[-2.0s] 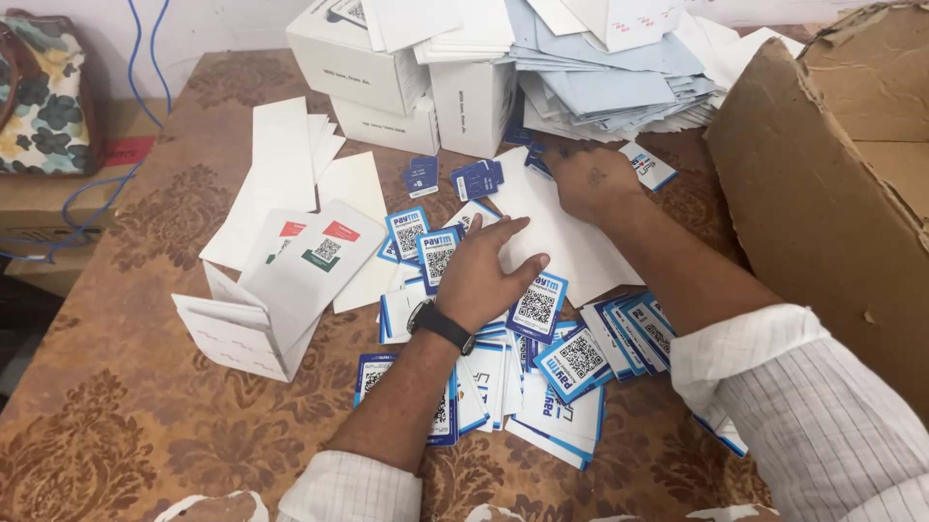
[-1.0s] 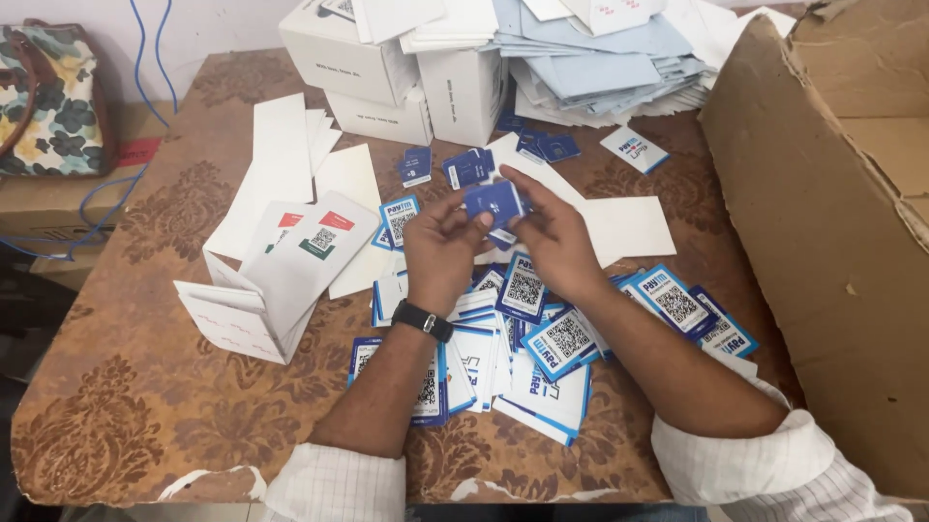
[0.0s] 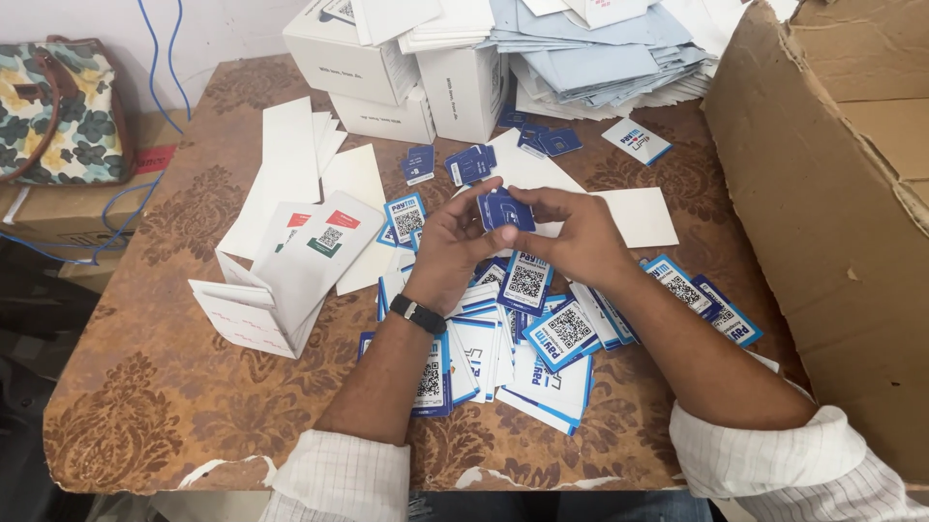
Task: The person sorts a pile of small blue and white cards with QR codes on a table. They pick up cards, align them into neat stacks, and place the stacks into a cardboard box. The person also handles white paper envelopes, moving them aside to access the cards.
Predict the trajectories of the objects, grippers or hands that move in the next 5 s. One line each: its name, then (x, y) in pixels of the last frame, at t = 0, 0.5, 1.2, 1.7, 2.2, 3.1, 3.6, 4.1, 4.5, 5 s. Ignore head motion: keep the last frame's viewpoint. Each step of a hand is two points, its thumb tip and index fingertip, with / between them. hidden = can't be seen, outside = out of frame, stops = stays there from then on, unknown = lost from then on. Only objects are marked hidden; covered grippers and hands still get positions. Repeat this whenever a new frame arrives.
stack of small dark blue cards: (505, 212) (505, 210) (513, 227) (522, 215) (519, 206) (523, 213) (526, 209) (528, 209) (514, 212) (519, 220)
left hand: (511, 231)/(500, 183) (494, 210)/(499, 186) (504, 216)/(511, 196) (497, 215)/(519, 201) (502, 222)/(507, 174) (493, 226)/(521, 198) (499, 205)/(515, 209) (514, 212)/(525, 212) (516, 214)/(527, 229) (502, 214)/(532, 238)
right hand: (510, 241)/(513, 194) (509, 245)/(514, 192) (503, 271)/(508, 188) (507, 256)/(529, 182) (505, 246)/(551, 189) (504, 253)/(535, 193) (507, 245)/(532, 181) (515, 244)/(531, 173) (516, 247)/(525, 182) (506, 259)/(511, 185)

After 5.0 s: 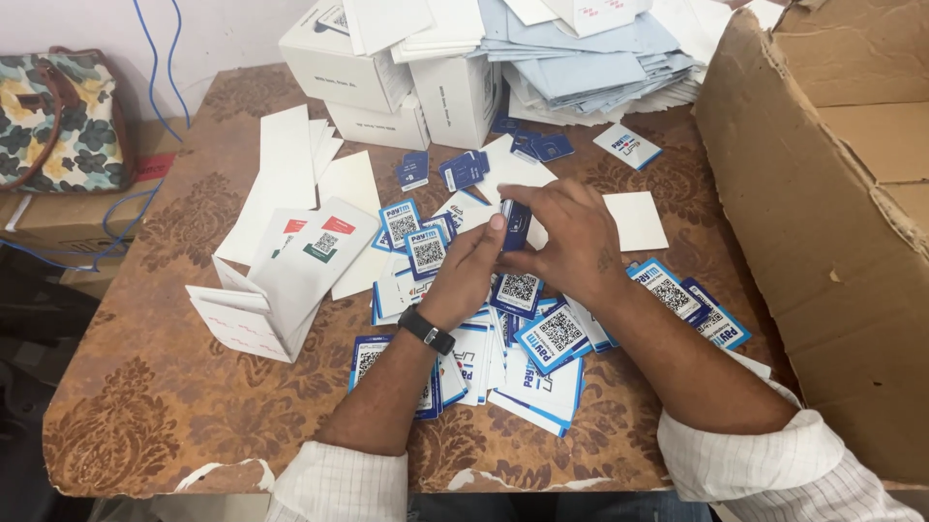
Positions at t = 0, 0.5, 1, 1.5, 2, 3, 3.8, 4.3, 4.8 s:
stack of small dark blue cards: (514, 226) (504, 244) (386, 205) (396, 207) (434, 209) (461, 247) (414, 224) (465, 228) (465, 235)
small bunch of dark blue cards: (463, 171) (463, 171) (463, 171) (463, 168) (482, 138) hidden hidden hidden hidden
small dark blue card: hidden hidden hidden hidden (438, 172) (438, 172) (464, 171) hidden hidden
left hand: (497, 221)/(528, 243) (496, 217)/(525, 241) (337, 179)/(398, 191) (350, 181)/(408, 191) (386, 180)/(454, 185) (421, 190)/(490, 217) (358, 192)/(424, 205) (445, 192)/(465, 208) (486, 227)/(500, 219)
right hand: (501, 264)/(505, 192) (494, 276)/(485, 213) (477, 192)/(466, 147) (462, 188)/(445, 160) (454, 190)/(465, 142) (465, 278)/(448, 213) (470, 187)/(477, 162) (469, 246)/(459, 214) (472, 280)/(460, 207)

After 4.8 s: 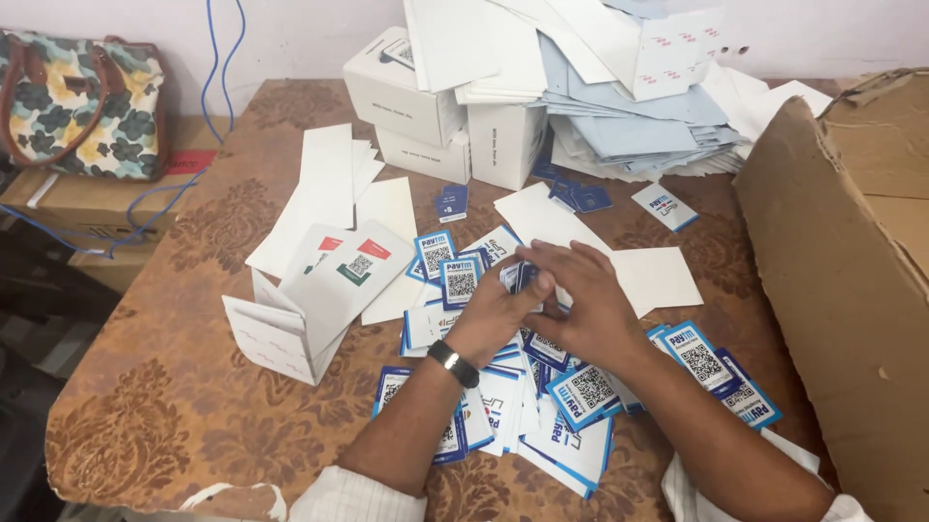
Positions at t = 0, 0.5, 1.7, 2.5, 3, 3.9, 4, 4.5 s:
stack of small dark blue cards: (521, 277) (503, 269) (509, 276) (506, 274) (520, 312) (535, 305) (532, 305) (525, 308)
small bunch of dark blue cards: (582, 197) (582, 197) (563, 199) (563, 207) (529, 285) hidden hidden hidden
left hand: (548, 273)/(553, 263) (526, 241)/(538, 272) (535, 253)/(542, 280) (527, 248)/(536, 283) (494, 242)/(550, 266) (517, 258)/(561, 288) (505, 252)/(553, 290) (489, 247)/(553, 281)
right hand: (523, 322)/(522, 250) (551, 266)/(555, 219) (567, 230)/(569, 174) (565, 234)/(558, 195) (530, 305)/(523, 266) (530, 344)/(545, 294) (526, 352)/(543, 299) (526, 354)/(547, 324)

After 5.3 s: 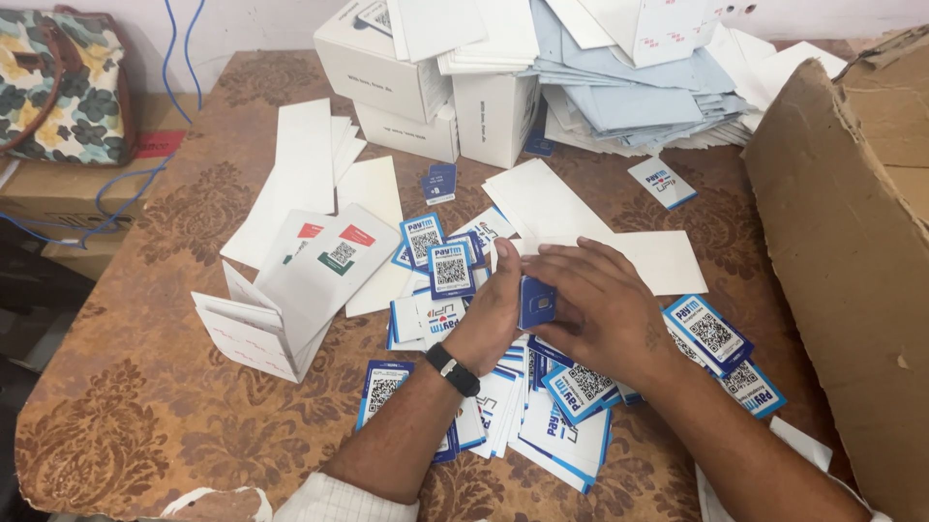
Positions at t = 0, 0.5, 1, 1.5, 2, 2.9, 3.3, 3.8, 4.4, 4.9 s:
stack of small dark blue cards: (536, 302) (542, 301) (542, 301) (536, 302) (541, 303) (598, 245) (602, 235) (583, 259) (559, 296) (555, 295)
dark blue cards with white edge: (440, 183) (440, 183) (440, 183) (440, 183) (440, 183) (443, 176) (440, 188) (518, 251) hidden hidden
left hand: (496, 241)/(562, 272) (527, 257)/(571, 294) (501, 254)/(563, 278) (527, 274)/(545, 276) (541, 261)/(561, 275) (446, 187)/(431, 170) (447, 195)/(428, 169) (521, 249)/(533, 235) (536, 239)/(581, 268) (506, 234)/(583, 266)
right hand: (530, 339)/(525, 263) (533, 336)/(534, 255) (543, 338)/(543, 260) (537, 345)/(538, 260) (537, 339)/(530, 261) (571, 267)/(604, 215) (578, 258)/(613, 206) (578, 288)/(589, 211) (541, 343)/(545, 250) (541, 336)/(542, 262)

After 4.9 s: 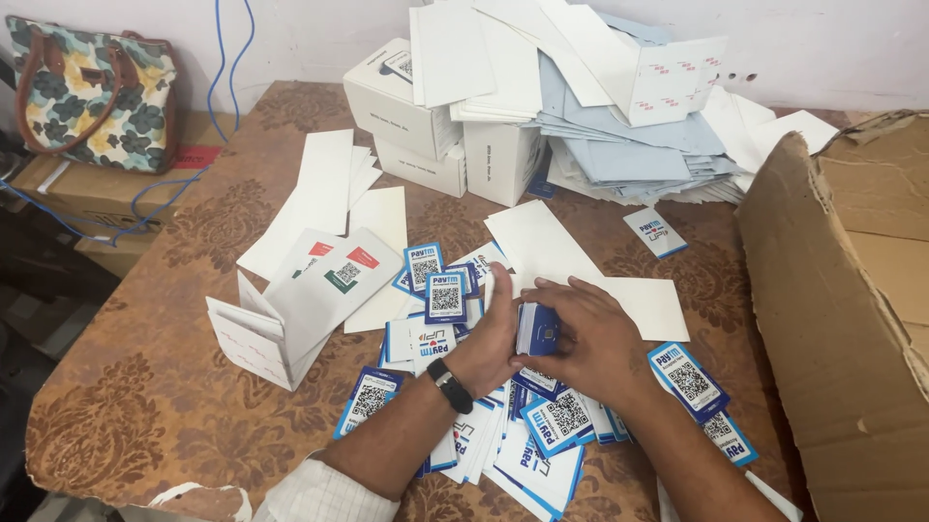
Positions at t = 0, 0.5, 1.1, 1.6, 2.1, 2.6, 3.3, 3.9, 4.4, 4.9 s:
stack of small dark blue cards: (537, 329) (554, 322) (503, 285) (486, 264) (484, 267) (491, 268) (518, 285) (556, 308) (555, 300) (580, 280)
small dark blue card: (540, 187) (540, 187) (540, 187) (560, 210) (581, 235) (611, 251) hidden hidden hidden hidden
folded white paper strip with red and green QR labels: (299, 309) (299, 309) (299, 309) (299, 309) (299, 309) (299, 309) (299, 309) (299, 309) (319, 292) (175, 273)
left hand: (497, 267)/(569, 304) (546, 302)/(574, 315) (510, 254)/(525, 276) (489, 234)/(506, 253) (489, 235)/(505, 256) (499, 242)/(514, 256) (550, 281)/(548, 295) (470, 328)/(402, 252) (340, 330)/(248, 266) (183, 288)/(77, 253)
right hand: (520, 367)/(528, 297) (529, 356)/(546, 286) (550, 293)/(563, 244) (562, 209)/(556, 200) (595, 241)/(589, 236) (607, 258)/(622, 234) (530, 342)/(531, 283) (534, 330)/(554, 273) (527, 322)/(554, 269) (549, 300)/(583, 255)

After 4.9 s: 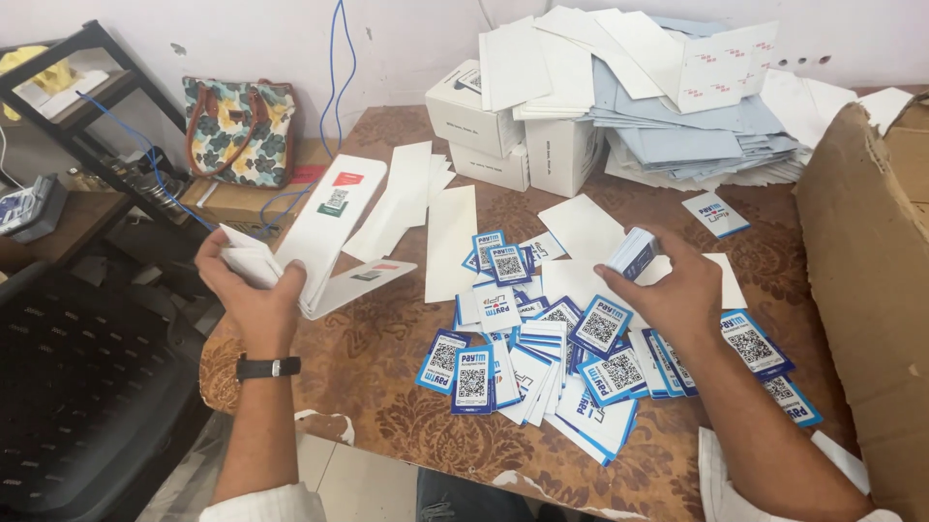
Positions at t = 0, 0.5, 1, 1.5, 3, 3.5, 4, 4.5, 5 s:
stack of small dark blue cards: (631, 255) (748, 218) (791, 214) (819, 210) (615, 292) (671, 312) (921, 376) outside outside
folded white paper strip with red and green QR labels: (298, 254) (386, 305) (397, 302) (397, 302) (397, 302) (397, 302) (397, 302) (397, 302) hidden
pile of blue and white QR cards: (544, 352) (544, 352) (568, 366) (549, 354) (567, 315) stops
left hand: (302, 267)/(235, 237) (398, 327)/(318, 280) (610, 392)/(628, 312) (526, 352)/(532, 285) (610, 291)/(618, 287) (664, 300)/(682, 298) (917, 378)/outside outside outside
right hand: (602, 274)/(634, 233) (703, 221)/(737, 200) (748, 207)/(781, 194) (773, 204)/(810, 193) (605, 314)/(605, 250) (666, 347)/(679, 253) (884, 443)/outside outside outside

